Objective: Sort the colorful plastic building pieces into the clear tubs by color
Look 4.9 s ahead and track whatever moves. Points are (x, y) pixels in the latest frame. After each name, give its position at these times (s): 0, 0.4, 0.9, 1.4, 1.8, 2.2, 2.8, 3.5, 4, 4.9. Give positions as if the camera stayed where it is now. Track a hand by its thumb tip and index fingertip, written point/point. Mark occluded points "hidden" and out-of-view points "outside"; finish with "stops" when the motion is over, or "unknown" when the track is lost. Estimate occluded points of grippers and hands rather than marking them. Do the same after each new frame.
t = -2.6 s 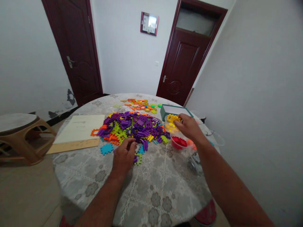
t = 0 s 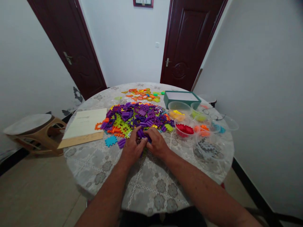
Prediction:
bunch of purple pieces: (142, 133) (138, 134) (136, 135) (137, 136) (140, 137) (138, 137) (141, 139) (147, 139) (150, 135) hidden
left hand: (145, 138)/(142, 127) (143, 135)/(140, 129) (136, 133)/(134, 129) (139, 135)/(136, 130) (145, 139)/(143, 133) (145, 139)/(143, 133) (148, 144)/(145, 129) (144, 146)/(144, 128) (143, 141)/(142, 127) (139, 139)/(142, 137)
right hand: (145, 140)/(141, 134) (141, 142)/(139, 130) (163, 133)/(159, 130) (155, 137)/(150, 131) (149, 143)/(143, 137) (146, 141)/(143, 132) (146, 140)/(145, 138) (143, 143)/(141, 137) (148, 138)/(147, 133) (171, 95)/(174, 92)

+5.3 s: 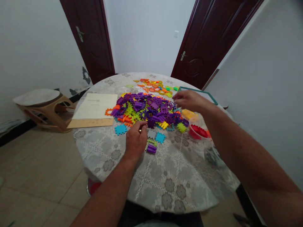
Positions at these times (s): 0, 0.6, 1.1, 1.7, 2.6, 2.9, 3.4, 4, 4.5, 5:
purple ridged piece: (151, 149) (158, 145) (189, 103) hidden hidden hidden hidden hidden hidden hidden
blue square piece: (160, 137) (160, 137) (160, 137) (160, 137) (160, 137) (160, 137) (162, 136) (177, 126) (258, 124) hidden
gray square piece: (151, 134) (151, 134) hidden hidden hidden (154, 128) (149, 125) (153, 126) (155, 126) (165, 131)
left hand: (145, 126)/(148, 124) (147, 128)/(150, 126) (153, 137)/(154, 133) (153, 137)/(155, 131) (155, 132)/(155, 129) (150, 127)/(151, 125) (147, 127)/(146, 119) (151, 127)/(150, 121) (152, 128)/(151, 121) (167, 137)/(161, 123)
right hand: (175, 103)/(173, 101) (160, 148)/(158, 148) (189, 108)/(187, 107) (181, 102)/(178, 100) (187, 115)/(181, 115) (170, 140)/(166, 135) (164, 138)/(162, 135) (182, 129)/(179, 123) (262, 125)/(258, 121) (239, 160)/(232, 152)

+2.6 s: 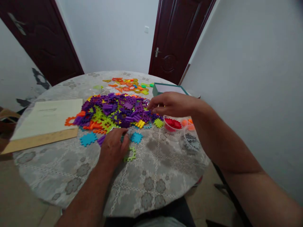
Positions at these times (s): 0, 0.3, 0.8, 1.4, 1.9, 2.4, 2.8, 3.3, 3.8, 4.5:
blue square piece: (137, 137) (137, 137) (139, 137) (148, 125) (219, 110) hidden hidden hidden hidden hidden
gray square piece: hidden (128, 131) (122, 128) (126, 129) (129, 129) (138, 133) (169, 163) (216, 139) hidden hidden
left hand: (129, 135)/(130, 132) (122, 131)/(125, 128) (120, 132)/(120, 123) (124, 131)/(123, 124) (126, 131)/(125, 124) (141, 138)/(134, 124) (163, 168)/(158, 151) (132, 168)/(131, 160) (125, 163)/(127, 154) (126, 162)/(127, 153)
right hand: (155, 113)/(150, 114) (145, 141)/(141, 136) (142, 138)/(140, 136) (153, 128)/(149, 122) (221, 111)/(218, 108) (204, 145)/(199, 140) (174, 168)/(169, 157) (213, 141)/(209, 131) (162, 167)/(155, 164) (132, 160)/(130, 145)

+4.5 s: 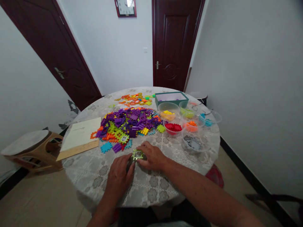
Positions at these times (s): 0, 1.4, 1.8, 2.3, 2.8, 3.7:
purple ridged piece: (117, 148) (117, 148) (117, 148) (117, 148) (123, 148) (133, 150)
left hand: (133, 164)/(133, 156) (131, 166)/(133, 158) (131, 166)/(134, 162) (132, 167)/(134, 164) (118, 148)/(115, 141) (137, 155)/(137, 145)
right hand: (138, 162)/(136, 150) (140, 161)/(137, 155) (139, 160)/(137, 155) (140, 160)/(137, 155) (139, 160)/(137, 155) (142, 155)/(139, 147)

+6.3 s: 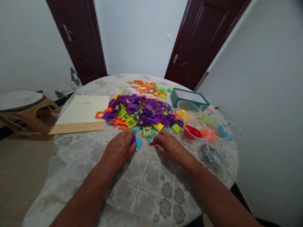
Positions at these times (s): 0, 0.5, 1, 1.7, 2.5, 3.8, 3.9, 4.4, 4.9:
blue square piece: (138, 144) (140, 145) (141, 144) (145, 140) (148, 139) (241, 121) (241, 122) hidden hidden
purple ridged piece: (134, 141) (136, 143) (136, 144) (139, 144) (142, 144) (142, 139) (142, 141) (146, 145) (149, 148)
red triangular piece: (153, 143) (193, 119) hidden hidden hidden hidden hidden hidden hidden
blue open frame piece: (151, 139) (151, 139) (151, 139) (154, 147) (157, 146) (271, 128) (257, 127) hidden hidden
left hand: (136, 143)/(138, 134) (130, 149)/(141, 141) (135, 149)/(140, 142) (140, 149)/(143, 139) (144, 146)/(144, 136) (149, 142)/(142, 133) (149, 144)/(143, 133) (149, 150)/(148, 136) (151, 154)/(154, 134)
right hand: (158, 146)/(155, 143) (194, 121)/(191, 118) (161, 139)/(158, 133) (156, 139)/(160, 146) (158, 137)/(156, 139) (243, 121)/(243, 117) (244, 124)/(244, 120) (239, 122)/(234, 119) (152, 146)/(148, 143)

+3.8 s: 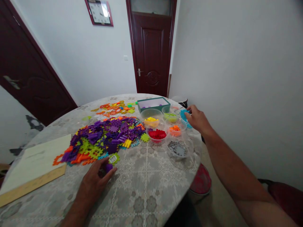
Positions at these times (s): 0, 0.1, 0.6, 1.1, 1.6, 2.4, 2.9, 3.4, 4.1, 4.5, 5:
purple ridged piece: (108, 167) (108, 169) (113, 171) (113, 174) (140, 126) hidden hidden hidden hidden hidden hidden
lime green piece with white window: (114, 159) (114, 159) (114, 159) (114, 159) (114, 159) (111, 162) (118, 162) (166, 109) hidden hidden hidden
heap of colorful building pieces: (105, 137) (105, 137) (105, 137) (105, 137) (105, 137) (105, 137) (105, 137) (105, 137) (104, 140) (107, 140) (106, 146)
left hand: (114, 167)/(109, 160) (115, 168)/(110, 160) (117, 175)/(114, 161) (116, 179)/(113, 159) (115, 171)/(116, 159) (110, 169)/(108, 155) (113, 173)/(110, 157) (98, 166)/(99, 156) (90, 164)/(80, 155) (95, 164)/(88, 157) (105, 176)/(99, 168)
right hand: (185, 114)/(185, 110) (190, 114)/(190, 111) (175, 118)/(173, 117) (116, 170)/(113, 169) (140, 127)/(138, 126) (124, 145)/(119, 147) (122, 161)/(120, 155) (169, 111)/(168, 108) (126, 139)/(130, 132) (125, 140)/(131, 136) (122, 154)/(127, 152)

